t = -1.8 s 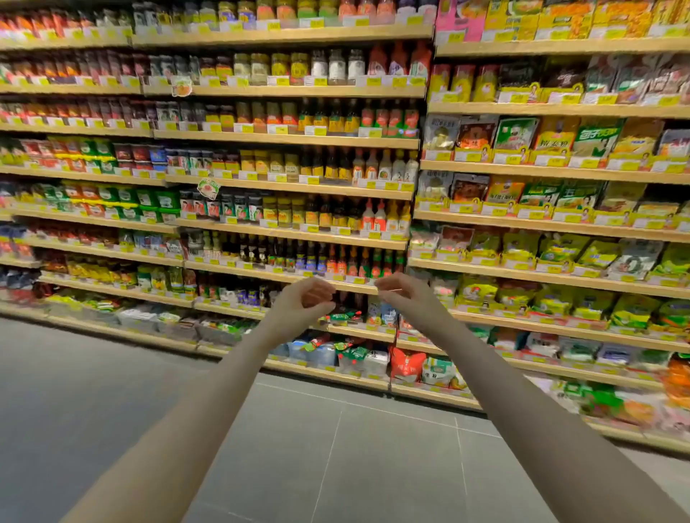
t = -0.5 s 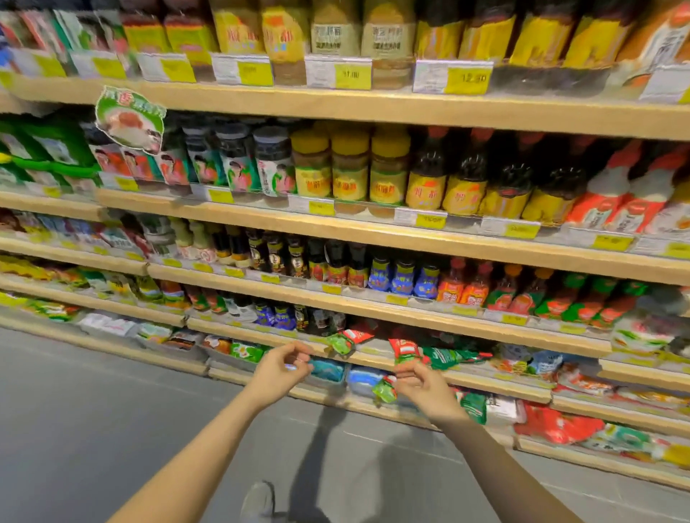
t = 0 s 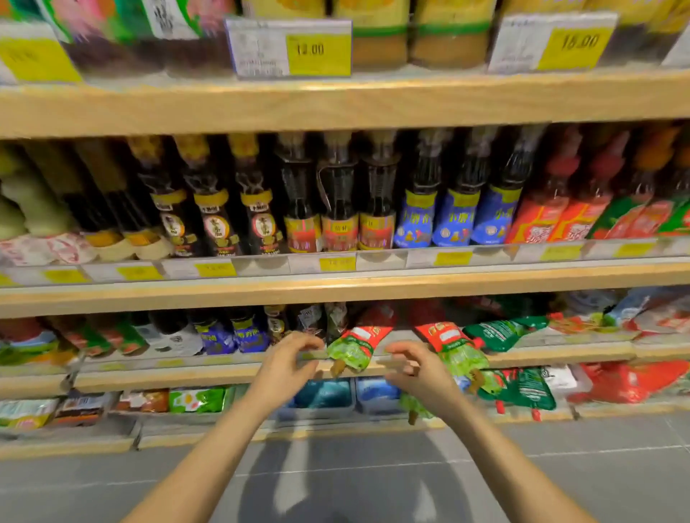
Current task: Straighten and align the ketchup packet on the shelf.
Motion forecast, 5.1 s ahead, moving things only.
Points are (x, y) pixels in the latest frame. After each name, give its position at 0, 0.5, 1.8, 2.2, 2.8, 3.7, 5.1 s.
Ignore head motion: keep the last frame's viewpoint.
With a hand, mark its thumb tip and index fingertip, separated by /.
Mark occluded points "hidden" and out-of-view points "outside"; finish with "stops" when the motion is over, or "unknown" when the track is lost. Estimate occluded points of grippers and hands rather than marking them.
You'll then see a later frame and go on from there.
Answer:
red ketchup pouch with light green top: (361, 341) (363, 344) (382, 317) (385, 299) (384, 301) (384, 301) (385, 289)
red ketchup pouch with light green top: (453, 347) (453, 347) (453, 347) (453, 347) (453, 347) (441, 311) (437, 291)
left hand: (314, 362)/(326, 345) (339, 362)/(343, 349) (393, 336)/(351, 310) (394, 321)/(363, 297) (421, 356)/(422, 325) (421, 328)/(417, 310) (376, 350)/(373, 344)
right hand: (387, 379)/(386, 355) (362, 367)/(366, 342) (423, 346)/(432, 326) (474, 344)/(468, 339) (467, 368)/(462, 350) (454, 303)/(464, 287) (378, 299)/(393, 290)

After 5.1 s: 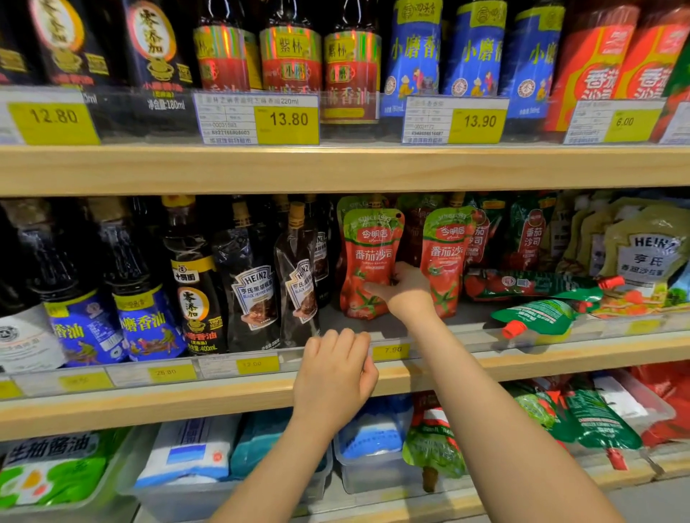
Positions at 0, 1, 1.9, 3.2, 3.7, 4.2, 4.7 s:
dark green ketchup pouch with red cap: (544, 289) (544, 289) (551, 284) (559, 271) (529, 262) (503, 251) (512, 252)
dark green ketchup pouch with red cap: (539, 316) (572, 315) (635, 316) (625, 315) (625, 315) (625, 315) (600, 302)
left hand: (364, 353)/(359, 344) (553, 326)/(530, 312) (666, 347)/(654, 330) (506, 315)/(493, 301) (459, 344)/(438, 347) (454, 346)/(436, 347) (561, 354)/(548, 318)
right hand: (362, 280)/(382, 273) (607, 288)/(600, 265) (607, 276)/(609, 271) (561, 294)/(592, 252) (506, 294)/(542, 264) (484, 281)/(525, 254) (637, 333)/(607, 302)

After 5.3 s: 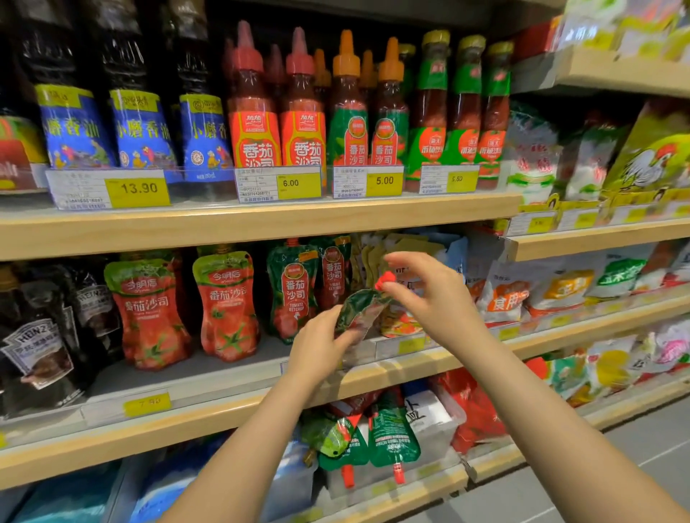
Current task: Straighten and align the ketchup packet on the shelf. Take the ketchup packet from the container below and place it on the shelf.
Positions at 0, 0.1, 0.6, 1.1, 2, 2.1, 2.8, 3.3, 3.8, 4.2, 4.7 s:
dark green ketchup pouch with red cap: (361, 310) (358, 301) (349, 294) (348, 284) (347, 288) (347, 288) (348, 281) (337, 283) stops
dark green ketchup pouch with red cap: (392, 431) (392, 431) (392, 431) (392, 431) (392, 431) (392, 431) (392, 431) (392, 431) (392, 431) (392, 431) (401, 413)
left hand: (361, 324)/(357, 307) (358, 315)/(347, 318) (362, 324)/(326, 308) (355, 306)/(323, 291) (294, 315)/(256, 291) (299, 317)/(257, 296) (345, 312)/(314, 303) (233, 344)/(192, 320) (369, 461)/(373, 423) (358, 472)/(356, 428) (388, 460)/(373, 396)
right hand: (387, 279)/(384, 255) (408, 280)/(407, 262) (421, 335)/(423, 315) (427, 339)/(422, 329) (423, 341)/(420, 330) (423, 341)/(421, 330) (422, 341)/(419, 329) (421, 337)/(419, 330) (422, 436)/(408, 401) (399, 456)/(377, 421) (423, 396)/(412, 392)

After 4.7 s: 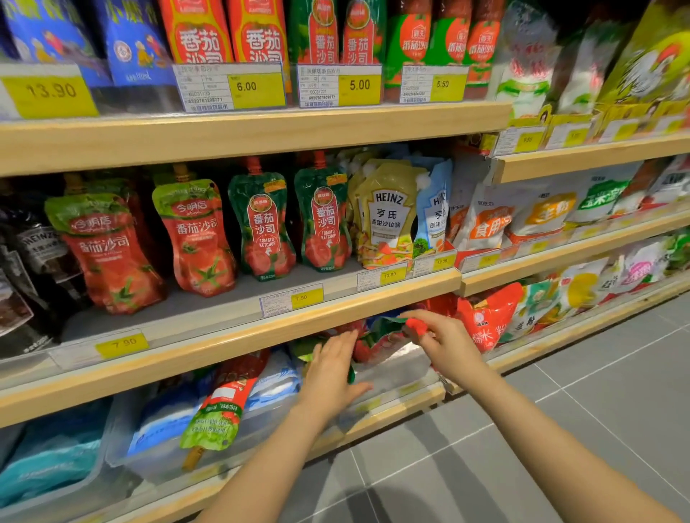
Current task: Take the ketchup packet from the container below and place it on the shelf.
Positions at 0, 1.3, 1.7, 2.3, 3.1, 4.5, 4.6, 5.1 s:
dark green ketchup pouch with red cap: (383, 339) (353, 210) (339, 230) stops
red ketchup pouch with light green top: (318, 344) (318, 344) (318, 344) (318, 344) (342, 335) (84, 263) (85, 261) (73, 278)
left hand: (371, 381)/(356, 326) (278, 307)/(258, 313) (277, 306)/(258, 310) (325, 411)/(329, 361) (352, 352)/(340, 322) (158, 290)/(61, 284) (150, 293)/(65, 289) (164, 403)/(134, 361)
right hand: (404, 321)/(393, 319) (339, 237)/(351, 214) (329, 255)/(345, 239) (349, 413)/(348, 360) (358, 299)/(354, 285) (260, 313)/(259, 296) (261, 312)/(259, 296) (215, 411)/(212, 371)

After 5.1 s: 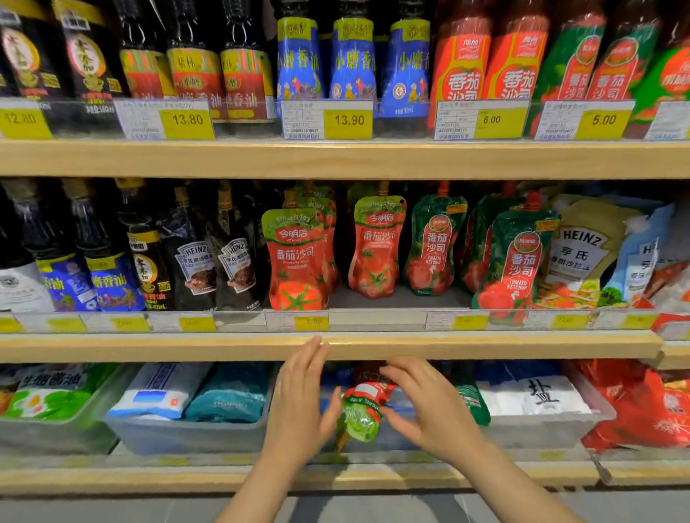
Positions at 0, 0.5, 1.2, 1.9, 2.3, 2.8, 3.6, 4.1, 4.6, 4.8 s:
red ketchup pouch with light green top: (365, 403) (361, 402) (383, 356) (395, 267) (391, 256) (374, 256) (376, 267) stops
dark green ketchup pouch with red cap: (471, 402) (471, 402) (471, 402) (471, 402) (471, 402) (471, 402) (471, 402) (484, 390) (500, 397) (503, 357)
left hand: (339, 382)/(323, 338) (324, 454)/(318, 406) (395, 397)/(388, 370) (399, 300)/(384, 288) (416, 286)/(359, 256) (396, 289)/(346, 264) (414, 446)/(416, 390) (461, 410)/(434, 357) (503, 428)/(483, 393) (506, 388)/(496, 358)
right hand: (379, 405)/(380, 367) (375, 421)/(347, 394) (435, 325)/(418, 320) (503, 319)/(496, 309) (498, 321)/(494, 310) (495, 322)/(494, 310) (461, 422)/(450, 386) (507, 378)/(493, 362) (516, 361)/(508, 350) (589, 334)/(562, 311)

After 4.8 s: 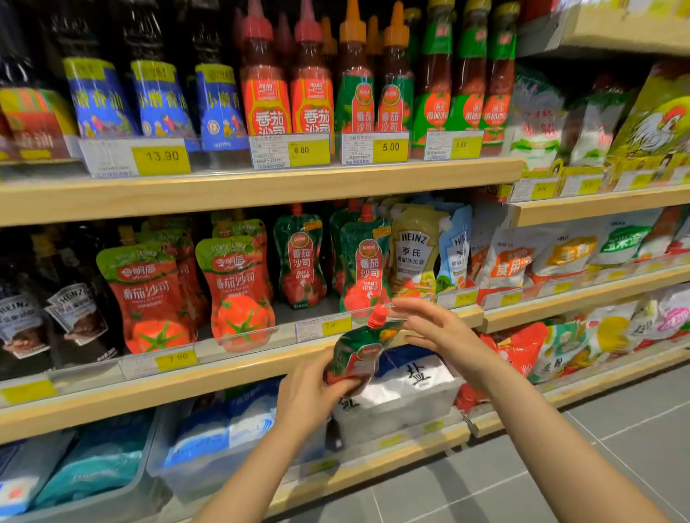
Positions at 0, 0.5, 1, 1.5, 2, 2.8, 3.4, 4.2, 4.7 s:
red ketchup pouch with light green top: (146, 300) (146, 300) (146, 300) (146, 300) (146, 300) (146, 300) (147, 289) (176, 284) (175, 281)
red ketchup pouch with light green top: (236, 291) (236, 291) (236, 291) (236, 291) (236, 291) (241, 277) (238, 282) (240, 276) (240, 276)
dark green ketchup pouch with red cap: (357, 352) (320, 261) (316, 266) stops
left hand: (361, 378)/(353, 353) (329, 280)/(313, 272) (335, 296)/(301, 289) (321, 277)/(290, 271) (325, 278)/(301, 283) (265, 304)/(223, 290) (182, 307)/(115, 294) (196, 313)/(130, 292) (202, 309)/(133, 291)
right hand: (401, 319)/(387, 303) (393, 311)/(393, 294) (379, 300)/(390, 280) (355, 284)/(378, 275) (359, 285)/(381, 274) (294, 295)/(330, 284) (258, 314)/(295, 273) (228, 300)/(264, 284) (229, 301)/(265, 283)

